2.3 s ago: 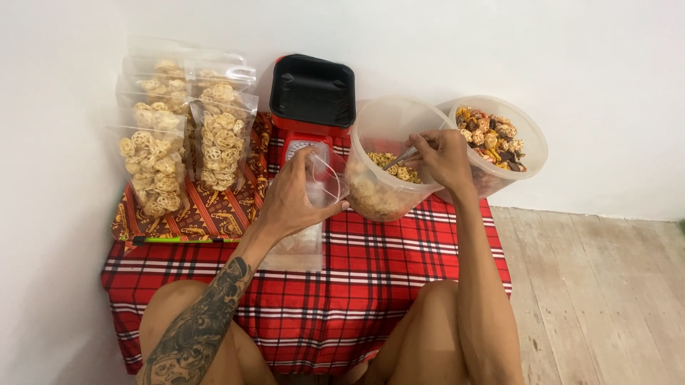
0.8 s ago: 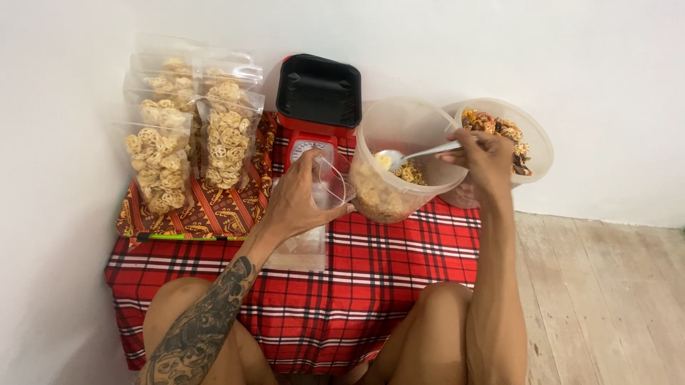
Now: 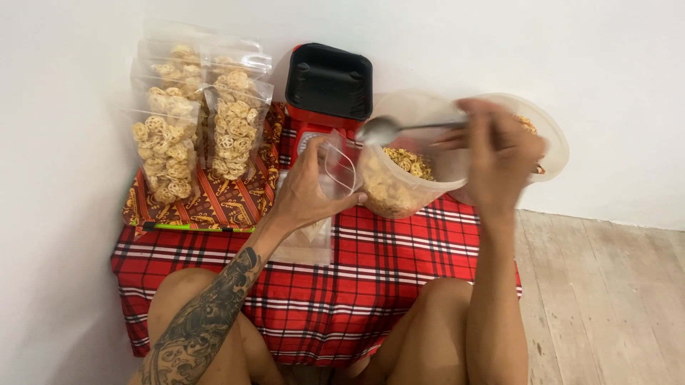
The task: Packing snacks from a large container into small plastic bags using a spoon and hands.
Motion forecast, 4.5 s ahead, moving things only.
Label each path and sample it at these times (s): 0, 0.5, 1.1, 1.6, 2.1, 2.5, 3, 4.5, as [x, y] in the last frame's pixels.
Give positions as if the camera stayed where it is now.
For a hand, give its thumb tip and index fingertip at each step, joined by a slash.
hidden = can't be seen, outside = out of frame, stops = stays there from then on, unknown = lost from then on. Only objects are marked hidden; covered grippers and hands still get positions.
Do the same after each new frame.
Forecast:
metal spoon: [417, 127] [442, 166] [454, 167] stops
clear zip bag with a few wheel snacks: [331, 182] [331, 177] [328, 171] [333, 166] [335, 170] [348, 169] [350, 169] [358, 169]
left hand: [365, 197]/[335, 137] [364, 192]/[329, 135] [363, 184]/[318, 129] [348, 174]/[307, 113] [342, 178]/[336, 171] [341, 175]/[335, 164] [339, 189]/[336, 184] [335, 176]/[332, 161]
right hand: [476, 105]/[461, 104] [445, 147]/[449, 154] [446, 120]/[438, 122] [349, 172]/[343, 173] [342, 189]/[343, 178] stops

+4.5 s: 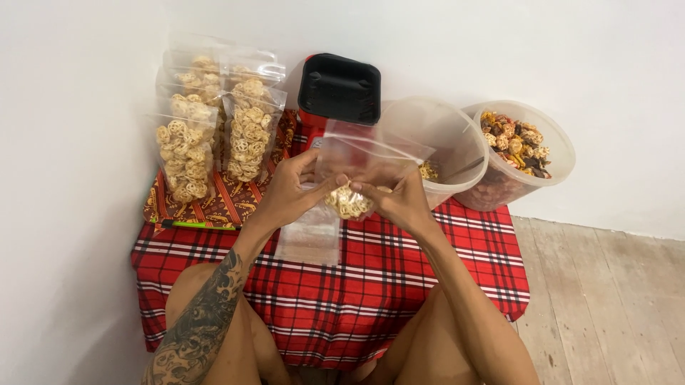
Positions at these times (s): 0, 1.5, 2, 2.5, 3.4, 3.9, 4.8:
clear zip bag with a few wheel snacks: [366, 173] [345, 151] [375, 159] [378, 169] [349, 180] [350, 174] [356, 155]
left hand: [343, 180]/[341, 166] [341, 173]/[332, 160] [344, 180]/[341, 168] [351, 192]/[351, 178] [343, 181]/[338, 183] [342, 187]/[336, 186] [358, 197]/[333, 171]
right hand: [351, 188]/[351, 181] [357, 177]/[361, 172] [351, 177]/[357, 167] [352, 186]/[357, 178] [353, 188]/[355, 186] [352, 188]/[354, 183] [338, 229]/[348, 188]

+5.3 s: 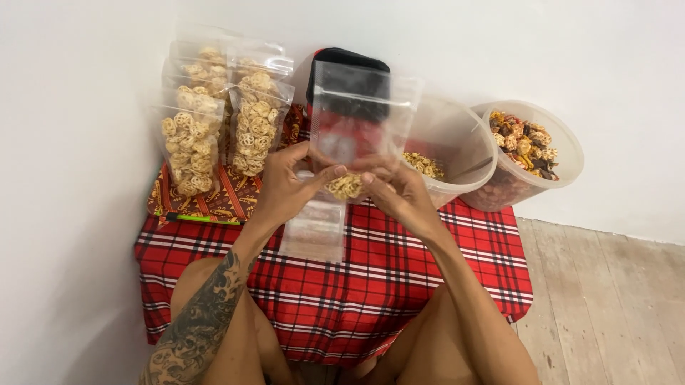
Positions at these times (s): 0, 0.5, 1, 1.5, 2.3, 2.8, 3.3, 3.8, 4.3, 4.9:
clear zip bag with a few wheel snacks: [358, 134] [362, 145] [360, 147] [362, 144] [348, 174] [367, 175] [374, 172] [350, 174] stops
left hand: [346, 170]/[335, 170] [349, 179]/[342, 180] [349, 182]/[344, 182] [351, 178]/[343, 166] [366, 210]/[346, 126] [343, 219]/[342, 140] [356, 220]/[351, 136] [365, 211]/[350, 132] [361, 212]/[349, 134] [356, 213]/[350, 137]
right hand: [370, 179]/[354, 166] [366, 187]/[368, 182] [360, 194]/[362, 187] [355, 191]/[360, 185] [386, 160]/[370, 159] [417, 166]/[406, 160] [429, 163]/[417, 153] [455, 167]/[454, 162] [458, 165]/[459, 166] [448, 154]/[446, 166]

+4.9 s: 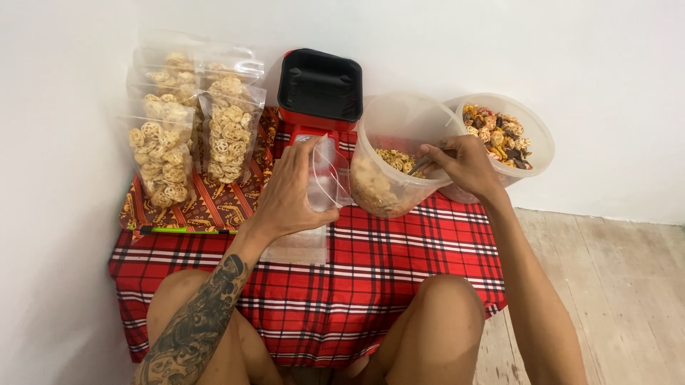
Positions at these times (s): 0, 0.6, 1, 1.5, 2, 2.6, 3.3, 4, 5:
metal spoon: [427, 161] [432, 155] [446, 137] [344, 161] [414, 161] [421, 164] [434, 138] [428, 126] [431, 153]
clear zip bag with a few wheel snacks: [324, 179] [328, 187] [329, 189] [327, 184] [326, 185] [324, 187] [331, 190] [327, 187] [329, 193]
right hand: [422, 149]/[421, 161] [454, 133]/[447, 144] [479, 113]/[470, 123] [359, 142]/[359, 150] [418, 143]/[416, 157] [426, 143]/[427, 159] [471, 114]/[461, 126] [473, 103]/[453, 114] [463, 129]/[453, 141]

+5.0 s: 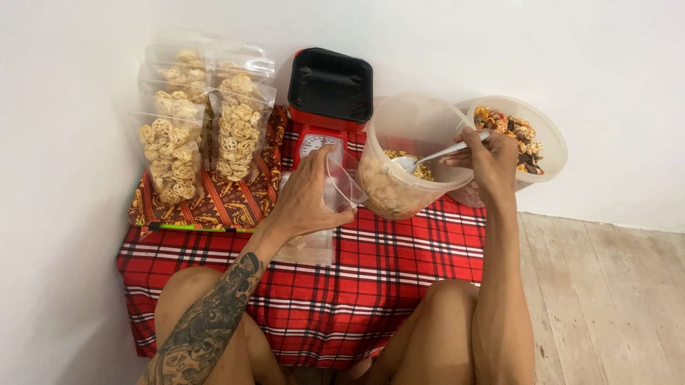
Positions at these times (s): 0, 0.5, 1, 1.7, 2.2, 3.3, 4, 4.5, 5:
metal spoon: [440, 153] [420, 142] [441, 126] [422, 153] [453, 141] [407, 155] [429, 163] stops
right hand: [472, 129]/[461, 141] [455, 115]/[444, 124] [488, 102]/[464, 112] [432, 137]/[424, 149] [491, 125]/[477, 133] [403, 141]/[402, 149] [424, 148]/[424, 153] [425, 150]/[428, 163] [430, 150]/[432, 163]

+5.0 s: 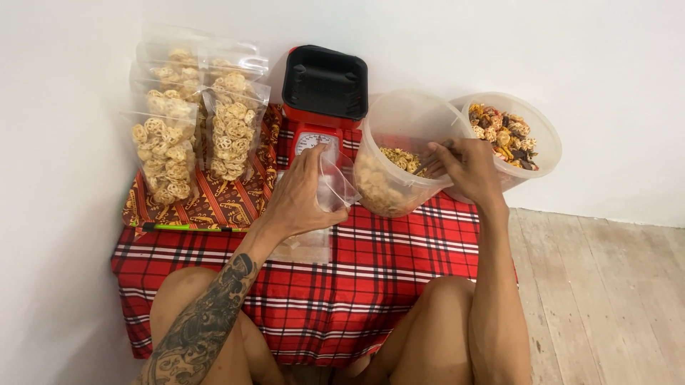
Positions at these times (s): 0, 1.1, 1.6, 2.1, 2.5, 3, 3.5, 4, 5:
metal spoon: [430, 161] [450, 136] [346, 169] [347, 174] [341, 182] [442, 123] [407, 148] [408, 151] [427, 141]
right hand: [427, 147]/[429, 160] [494, 111]/[475, 123] [360, 159]/[349, 164] [353, 166]/[345, 173] [339, 179]/[339, 185] [479, 106]/[459, 111] [409, 143]/[405, 146] [410, 143]/[408, 148] [463, 125]/[449, 131]

